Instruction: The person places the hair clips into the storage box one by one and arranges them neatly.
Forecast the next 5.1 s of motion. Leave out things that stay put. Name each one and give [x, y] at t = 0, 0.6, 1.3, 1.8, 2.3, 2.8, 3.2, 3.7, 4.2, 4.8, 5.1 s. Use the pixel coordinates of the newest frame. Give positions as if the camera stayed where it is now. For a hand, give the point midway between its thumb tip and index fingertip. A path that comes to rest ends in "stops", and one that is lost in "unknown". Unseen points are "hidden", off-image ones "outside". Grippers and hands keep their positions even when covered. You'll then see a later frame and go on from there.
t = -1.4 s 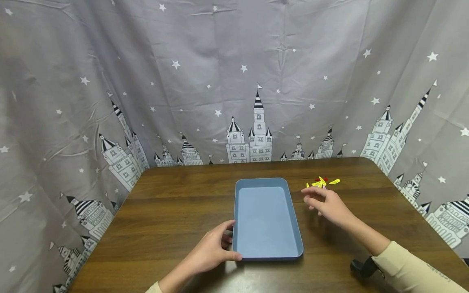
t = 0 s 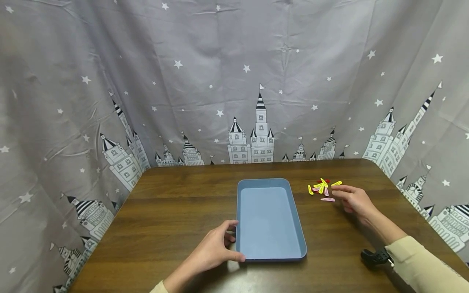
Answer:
pink hair clip: [328, 199] [328, 199] [327, 199] [327, 199] [327, 199] [326, 200] [329, 200] [328, 200] [328, 200] [325, 196] [319, 192]
right hand: [321, 190] [323, 196] [322, 197] [322, 198] [322, 199] [322, 201] [322, 199] [322, 200] [322, 200] [320, 197] [315, 193]

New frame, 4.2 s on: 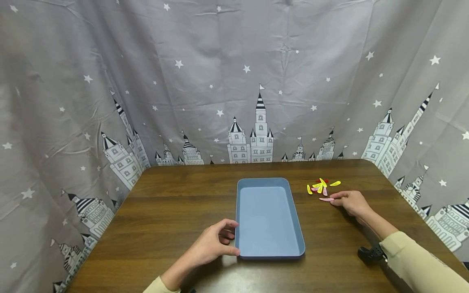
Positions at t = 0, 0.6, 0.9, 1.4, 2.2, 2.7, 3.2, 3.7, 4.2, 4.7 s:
pink hair clip: [326, 199] [324, 195] [318, 191] [310, 186] [298, 178] [284, 176] [270, 175] [262, 177] [256, 183] [251, 186]
right hand: [321, 200] [318, 196] [313, 192] [305, 187] [293, 178] [279, 175] [265, 176] [257, 178] [251, 183] [246, 186]

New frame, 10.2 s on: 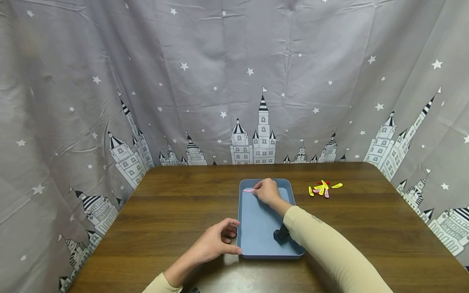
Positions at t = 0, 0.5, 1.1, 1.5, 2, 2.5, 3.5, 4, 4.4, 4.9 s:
right hand: [244, 191] [245, 190] [252, 183] [262, 176] [279, 170] [299, 167] [325, 177] [330, 182] [330, 184] [330, 185]

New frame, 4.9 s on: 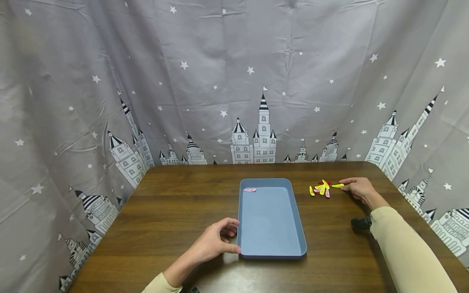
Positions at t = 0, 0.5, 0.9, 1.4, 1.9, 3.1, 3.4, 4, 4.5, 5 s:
yellow hair clip: [338, 186] [338, 186] [337, 186] [338, 187] [340, 185] [317, 173] [308, 172] [289, 173] [275, 178] [265, 183]
right hand: [331, 185] [331, 187] [331, 187] [333, 188] [333, 186] [311, 175] [303, 172] [284, 174] [271, 178] [260, 183]

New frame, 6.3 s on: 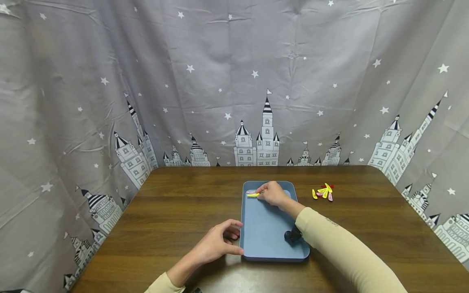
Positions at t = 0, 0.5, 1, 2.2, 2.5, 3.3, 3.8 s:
right hand: [248, 194] [247, 195] [247, 195] [248, 193] [254, 188] [275, 177] [290, 173]

